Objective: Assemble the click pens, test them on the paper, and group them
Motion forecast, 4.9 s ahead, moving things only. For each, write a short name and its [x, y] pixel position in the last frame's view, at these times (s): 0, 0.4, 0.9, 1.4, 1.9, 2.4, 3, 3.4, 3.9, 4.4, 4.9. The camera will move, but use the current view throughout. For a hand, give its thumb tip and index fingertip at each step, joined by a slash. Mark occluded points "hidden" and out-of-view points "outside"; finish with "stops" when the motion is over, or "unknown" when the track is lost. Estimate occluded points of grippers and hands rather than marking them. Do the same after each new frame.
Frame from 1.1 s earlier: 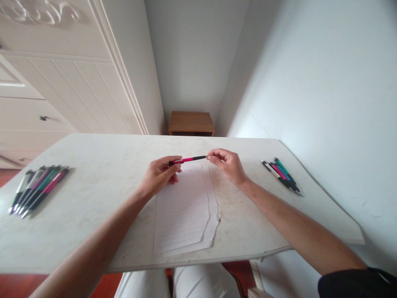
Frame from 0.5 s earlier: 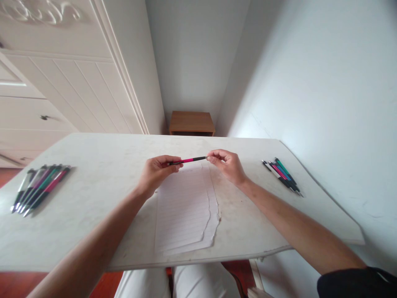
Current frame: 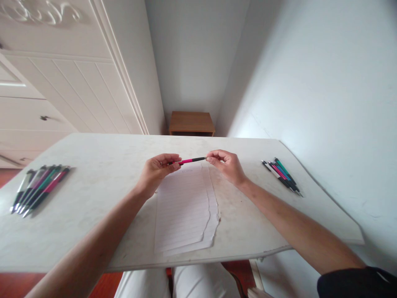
pink click pen with black grip: [187, 161] [187, 158] [189, 158] [189, 159] [190, 166] [190, 161] [184, 158] [195, 171] [207, 168] [220, 164] [221, 164]
left hand: [182, 165]/[180, 157] [181, 163]/[178, 157] [179, 162]/[176, 155] [179, 163]/[176, 157] [185, 172]/[183, 163] [180, 164]/[186, 161] [176, 157]/[169, 147] [188, 164]/[183, 153] [185, 162]/[184, 161] [183, 163]/[184, 164] [183, 163]/[184, 166]
right hand: [207, 158]/[206, 158] [208, 157]/[207, 157] [209, 156]/[209, 156] [209, 156]/[208, 156] [210, 157]/[209, 162] [210, 156]/[210, 161] [203, 167]/[202, 164] [197, 173]/[191, 161] [206, 171]/[200, 155] [227, 140]/[223, 163] [228, 141]/[211, 147]

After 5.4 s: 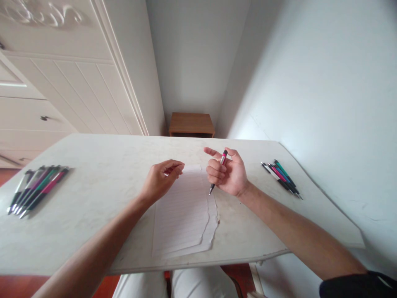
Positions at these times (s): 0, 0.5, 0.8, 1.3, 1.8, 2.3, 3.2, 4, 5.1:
pink click pen with black grip: [218, 171] [219, 170] [219, 169] [221, 167] [218, 172] [219, 177] [219, 180] [215, 177] [217, 163]
left hand: [183, 166]/[185, 169] [175, 163]/[178, 164] [176, 164]/[179, 165] [175, 164]/[179, 166] [176, 165]/[179, 166] [176, 165]/[179, 166] [176, 164]/[179, 166] [177, 165]/[180, 167] [178, 169]/[181, 169]
right hand: [224, 146]/[207, 151] [226, 146]/[206, 150] [226, 146]/[207, 150] [228, 145]/[210, 148] [225, 148]/[205, 149] [220, 150]/[197, 152] [215, 155]/[191, 159] [213, 160]/[194, 157] [202, 164]/[202, 162]

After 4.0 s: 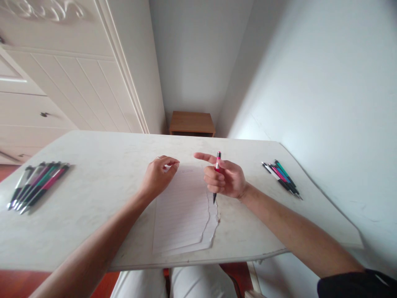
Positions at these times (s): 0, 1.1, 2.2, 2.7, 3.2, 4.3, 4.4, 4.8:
pink click pen with black grip: [216, 176] [218, 162] [211, 164] [213, 164] [211, 166] [214, 163] [213, 163] [216, 163]
left hand: [177, 163]/[181, 165] [178, 168]/[182, 168] [184, 170]/[184, 167] [184, 170]/[184, 168] [184, 170]/[183, 168] [183, 169]/[183, 168] [182, 168]/[183, 167] [169, 163]/[166, 157]
right hand: [214, 159]/[196, 155] [203, 163]/[203, 161] [198, 168]/[197, 171] [199, 168]/[198, 170] [199, 170]/[198, 172] [200, 168]/[200, 171] stops

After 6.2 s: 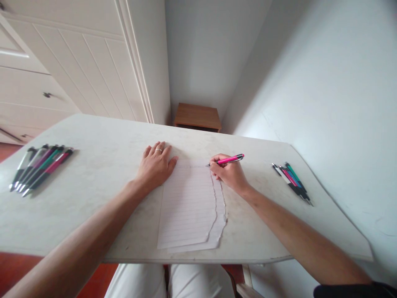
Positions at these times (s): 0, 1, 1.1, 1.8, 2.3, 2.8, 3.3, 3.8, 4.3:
pink click pen with black grip: [226, 161] [229, 160] [233, 157] [233, 157] [231, 163] [230, 161] [238, 150] [274, 172] [278, 176]
right hand: [210, 165]/[211, 167] [212, 162]/[212, 164] [215, 158]/[216, 161] [227, 146]/[217, 146] [245, 141]/[215, 151] [243, 137]/[212, 142] [231, 150]/[232, 158] [270, 167]/[270, 164] [265, 159]/[270, 159]

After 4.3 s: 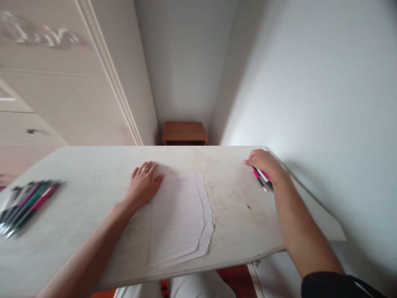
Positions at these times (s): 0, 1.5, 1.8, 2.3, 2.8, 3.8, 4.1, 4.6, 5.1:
pink click pen with black grip: [39, 207] [39, 207] [63, 199] [181, 172] [174, 171] [175, 165] [178, 163] [181, 168] [184, 166]
left hand: [161, 173]/[158, 166] [35, 212]/[36, 211] [53, 203]/[60, 201] [176, 172]/[178, 170] [176, 169]/[171, 158] [168, 161]/[169, 156] [181, 174]/[182, 176] [175, 173]/[175, 172] [168, 171]/[166, 163]
right hand: [245, 163]/[250, 162] [206, 174]/[204, 173] [206, 173]/[204, 174] [193, 179]/[190, 169] [192, 176]/[190, 176] [191, 175]/[191, 180] [177, 189]/[179, 192] [197, 157]/[195, 151] [194, 159]/[199, 170]

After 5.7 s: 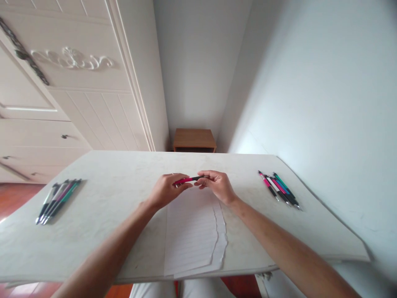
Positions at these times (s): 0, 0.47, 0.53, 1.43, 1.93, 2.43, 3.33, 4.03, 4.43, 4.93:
pink click pen with black grip: [188, 180] [184, 177] [184, 176] [189, 181] [188, 183] [190, 182] [194, 173] stops
left hand: [192, 185]/[191, 180] [187, 179]/[189, 178] [186, 179]/[188, 177] [190, 183]/[191, 183] [193, 184]/[192, 190] [194, 183]/[191, 190] [182, 166]/[184, 175] [181, 165]/[183, 179] [185, 172]/[182, 172] [183, 166]/[183, 176]
right hand: [197, 180]/[196, 174] [204, 173]/[198, 174] [206, 171]/[200, 176] [204, 172]/[209, 185] [202, 173]/[207, 186] [203, 173]/[209, 185] [211, 166]/[216, 178] stops

